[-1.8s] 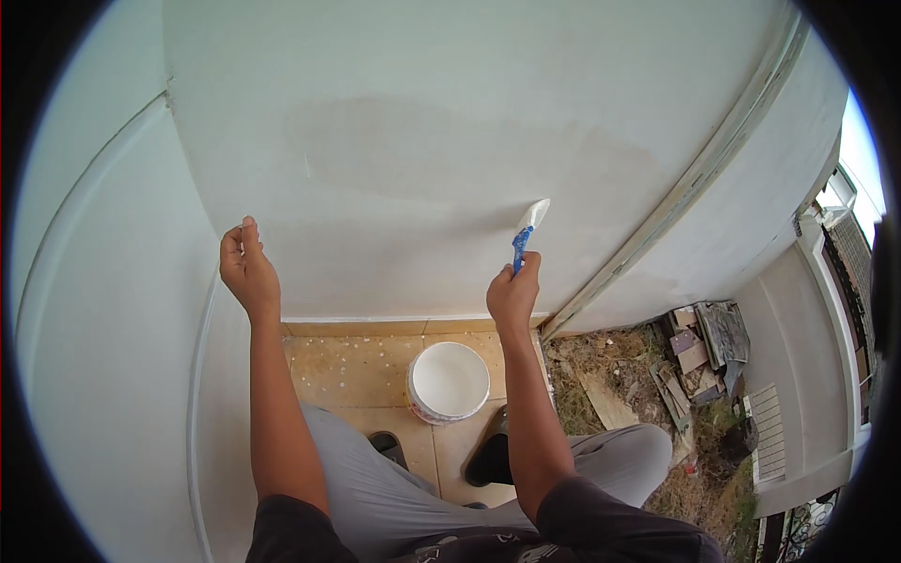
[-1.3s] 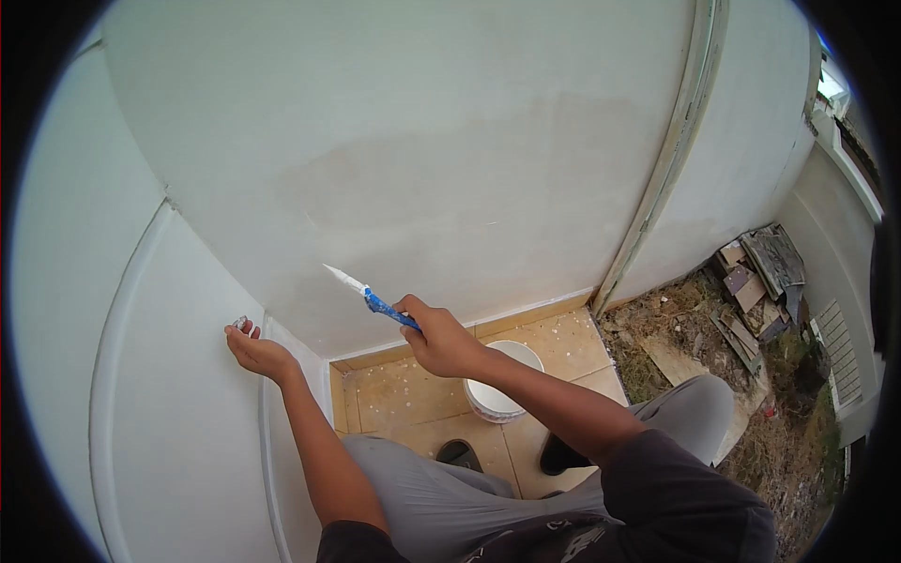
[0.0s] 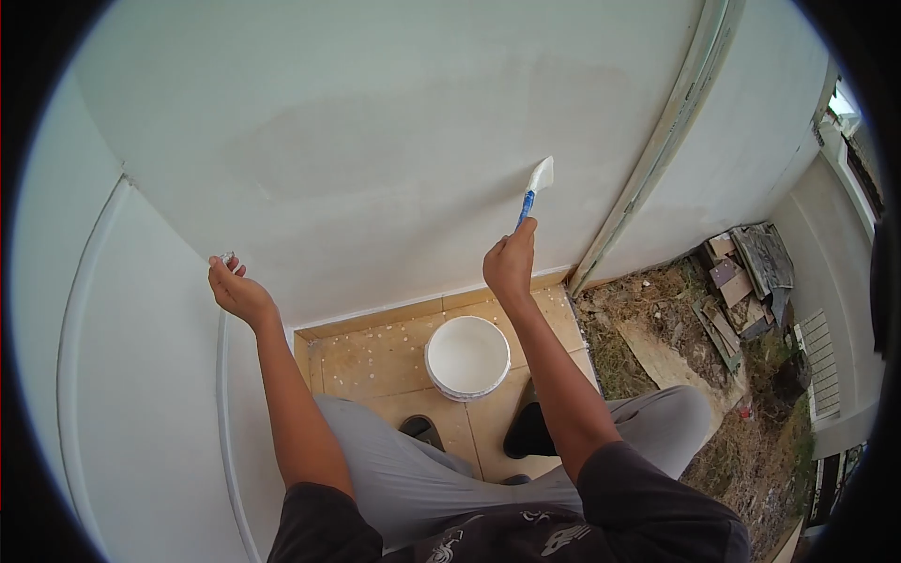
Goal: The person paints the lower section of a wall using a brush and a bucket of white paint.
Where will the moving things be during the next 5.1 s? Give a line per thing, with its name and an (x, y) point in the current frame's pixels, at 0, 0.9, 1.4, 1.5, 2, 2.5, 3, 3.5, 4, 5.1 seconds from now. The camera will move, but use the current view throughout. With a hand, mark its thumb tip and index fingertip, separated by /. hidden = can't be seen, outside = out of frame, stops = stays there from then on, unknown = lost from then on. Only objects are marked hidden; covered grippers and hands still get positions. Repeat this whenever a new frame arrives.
blue-handled paintbrush: (529, 198) (510, 202) (612, 281) (617, 286) (552, 270) (485, 343) (489, 332) stops
left hand: (211, 260)/(231, 254) (177, 301)/(195, 294) (342, 272)/(329, 248) (420, 334)/(411, 297) (392, 346)/(377, 327) (394, 355)/(376, 340) (423, 356)/(409, 340) (417, 359)/(402, 346) (279, 405)/(257, 382) (309, 482)/(286, 460)
right hand: (507, 241)/(518, 225) (541, 218)/(534, 212) (637, 295)/(634, 290) (641, 302)/(638, 297) (588, 272)/(576, 265) (507, 334)/(499, 331) (517, 325)/(506, 321) stops

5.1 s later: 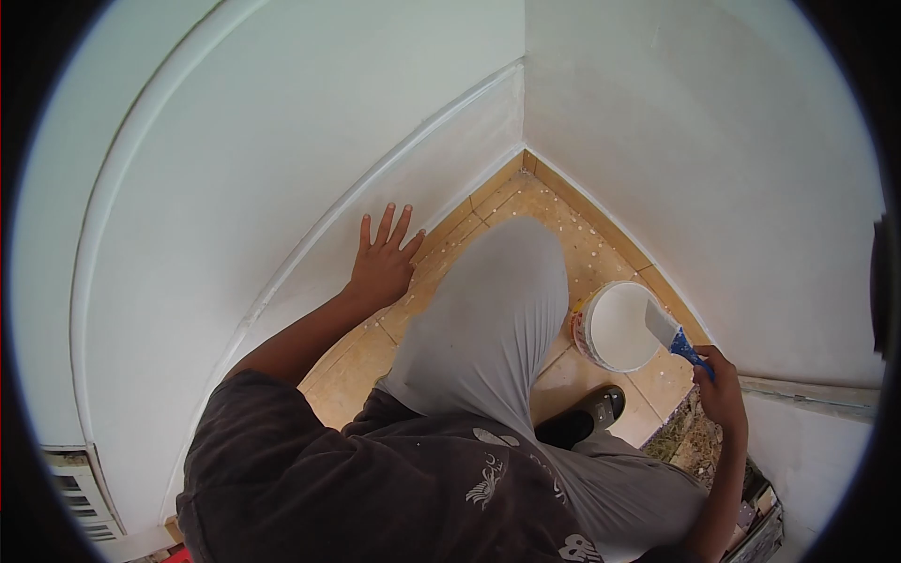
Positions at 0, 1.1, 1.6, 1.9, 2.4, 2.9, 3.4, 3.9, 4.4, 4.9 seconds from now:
blue-handled paintbrush: (680, 343) (657, 334) (638, 331) (670, 331) (635, 317) (643, 332) (644, 353) (644, 373) (656, 369) (638, 343)
left hand: (415, 265)/(421, 229) (320, 121)/(358, 92) (535, 128)/(579, 92) (692, 226)/(694, 223) (576, 340)/(562, 331) (496, 484)/(497, 459) outside/(325, 552) (262, 483)/(267, 439) (297, 465)/(301, 440) (323, 385)/(324, 368)
right hand: (699, 369)/(697, 352) (666, 351)/(663, 349) (648, 343)/(647, 341) (682, 344)/(680, 343) (659, 325)/(655, 325) (662, 324)/(656, 322) (667, 355)/(659, 360) (650, 377)/(644, 367) (663, 367)/(656, 361) (655, 374)/(647, 361)

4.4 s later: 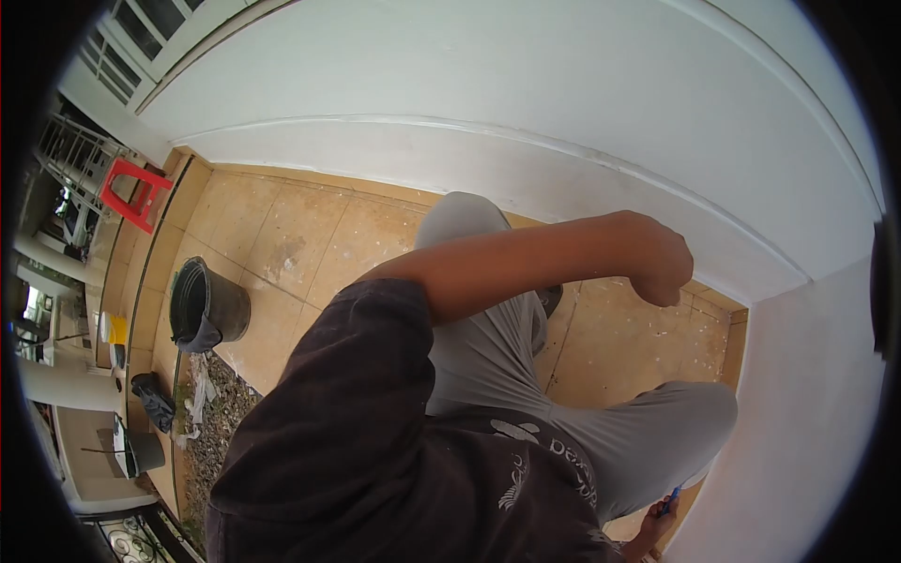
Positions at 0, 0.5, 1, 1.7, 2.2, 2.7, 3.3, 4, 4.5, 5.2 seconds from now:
blue-handled paintbrush: (673, 495) (686, 469) (684, 484) (681, 488) (695, 493) (678, 484) (679, 486) (709, 487) (771, 311) (674, 246)
left hand: (671, 295)/(659, 283) (656, 272)/(651, 262) (699, 311)/(694, 302) (692, 312)/(687, 304) (692, 309)/(688, 300) (695, 311)/(689, 302) (692, 313)/(687, 304) (690, 311)/(683, 303) (673, 308)/(665, 300) (658, 323)/(639, 315)
right hand: (678, 498)/(676, 491) (675, 496)/(676, 485) (672, 507)/(675, 492) (667, 509)/(670, 502) (696, 515)/(695, 513) (672, 509)/(669, 498) (668, 506)/(666, 494) (696, 506)/(695, 492) (760, 338)/(769, 333) (670, 277)/(680, 257)

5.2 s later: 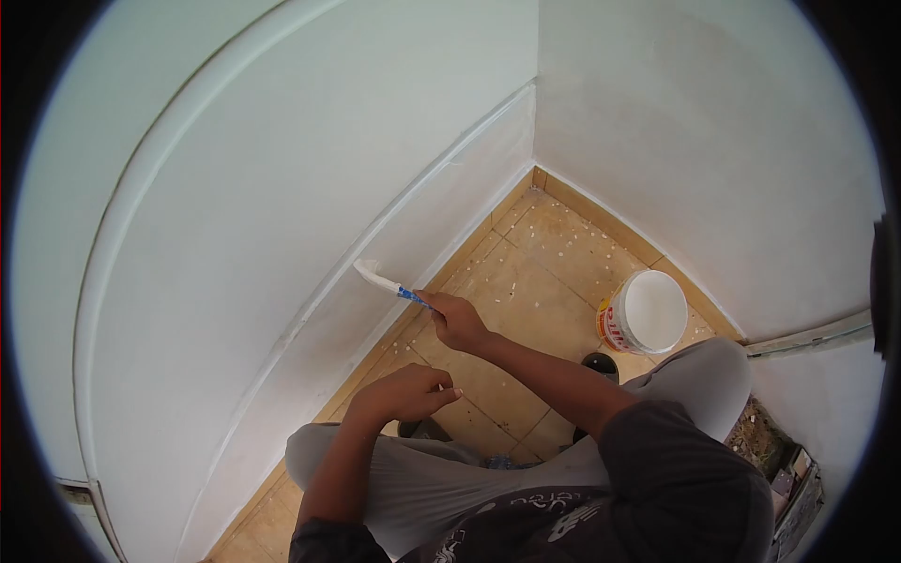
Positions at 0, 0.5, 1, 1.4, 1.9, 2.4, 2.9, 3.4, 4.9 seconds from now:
blue-handled paintbrush: (403, 291) (544, 142) (507, 165) (499, 179) (553, 131) (483, 213) (563, 125) (511, 167) (487, 204)
left hand: (458, 393)/(445, 396) (472, 371)/(460, 368) (472, 366)/(464, 356) (494, 355)/(484, 345) (479, 364)/(469, 354) (497, 358)/(488, 349) (485, 357)/(476, 349) (492, 357)/(483, 347) (495, 351)/(486, 344)
right hand: (435, 309)/(418, 289) (559, 167)/(555, 149) (521, 195)/(517, 173) (527, 201)/(510, 183) (564, 167)/(561, 145) (506, 237)/(494, 217) (576, 156)/(572, 135) (535, 189)/(521, 172) (500, 240)/(496, 212)

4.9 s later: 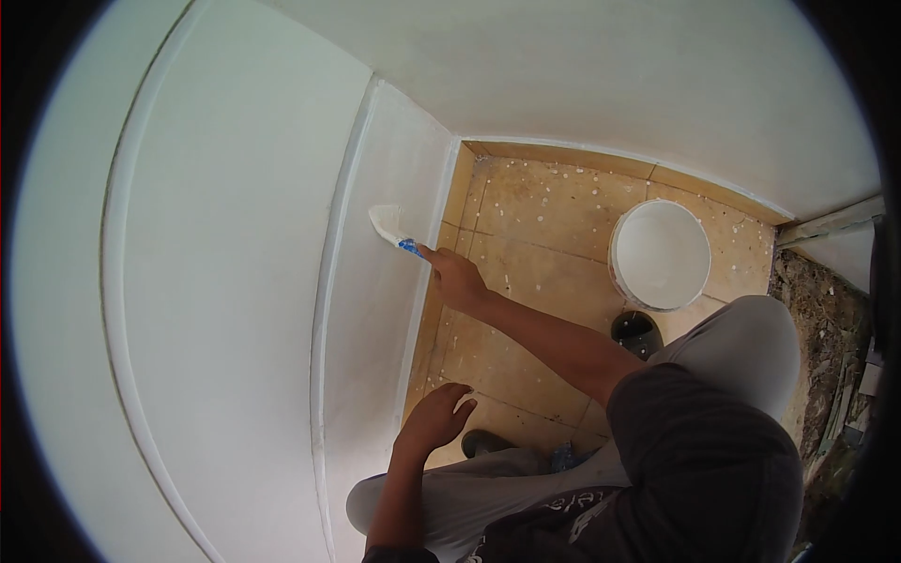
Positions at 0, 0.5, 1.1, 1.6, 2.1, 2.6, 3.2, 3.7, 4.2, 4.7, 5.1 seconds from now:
blue-handled paintbrush: (407, 245) (432, 222) (427, 147) (388, 367) (447, 160) (453, 152) (408, 343) (461, 185) (420, 283) (412, 439) (506, 293)
left hand: (473, 401)/(468, 391) (472, 409)/(469, 403) (469, 408)/(463, 402) (477, 410)/(472, 406) (472, 411)/(468, 410) (471, 407)/(468, 407) (482, 397)/(476, 397) (473, 410)/(467, 407) (480, 462)/(474, 453) (464, 491)/(457, 483) (448, 494)/(439, 479)
right hand: (441, 273)/(421, 246) (475, 228)/(444, 218) (453, 173)/(440, 149) (424, 367)/(399, 355) (480, 175)/(459, 165) (476, 174)/(466, 154) (441, 349)/(417, 339) (488, 198)/(471, 185) (441, 305)/(430, 285) (431, 434)/(417, 430) (523, 283)/(533, 270)

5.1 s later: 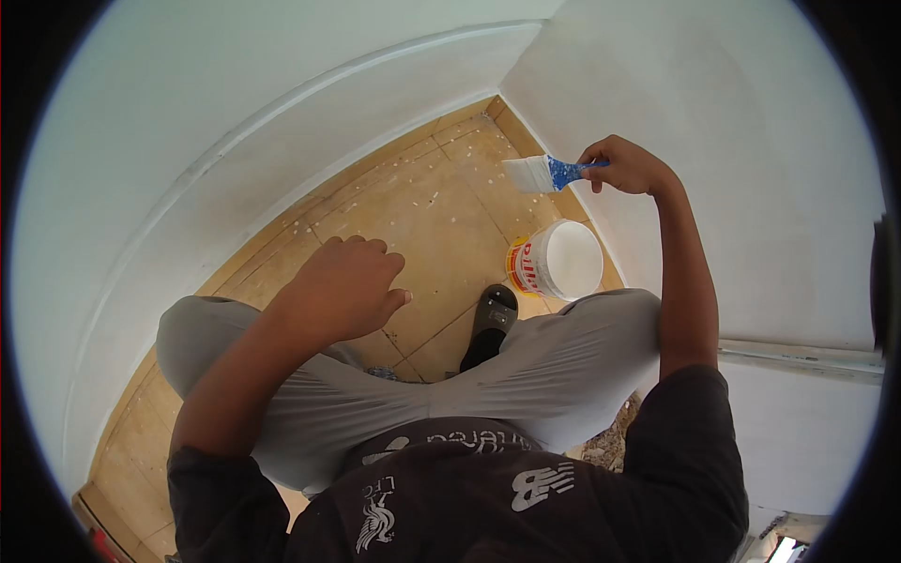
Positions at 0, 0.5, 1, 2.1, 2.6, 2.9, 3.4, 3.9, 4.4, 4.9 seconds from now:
blue-handled paintbrush: (558, 173) (619, 217) (562, 168) (595, 251) (625, 249) (630, 254) (736, 304) (806, 282) hidden hidden
white paint bucket with yellow label: (556, 260) (556, 260) (556, 260) (556, 260) (556, 260) (575, 247) (610, 193) (644, 167) outside outside
left hand: (402, 295)/(385, 277) (428, 256)/(413, 231) (400, 223)/(387, 209) (500, 246)/(496, 266) (500, 218)/(494, 239) (533, 199)/(526, 222) (611, 144)/(589, 162) (785, 100)/(497, 106) unknown
right hand: (587, 174)/(585, 176) (638, 233)/(643, 238) (594, 196)/(588, 196) (578, 255)/(580, 254) (602, 256)/(611, 260) (609, 263)/(617, 267) (727, 319)/(730, 319) (812, 321)/(815, 322) unknown

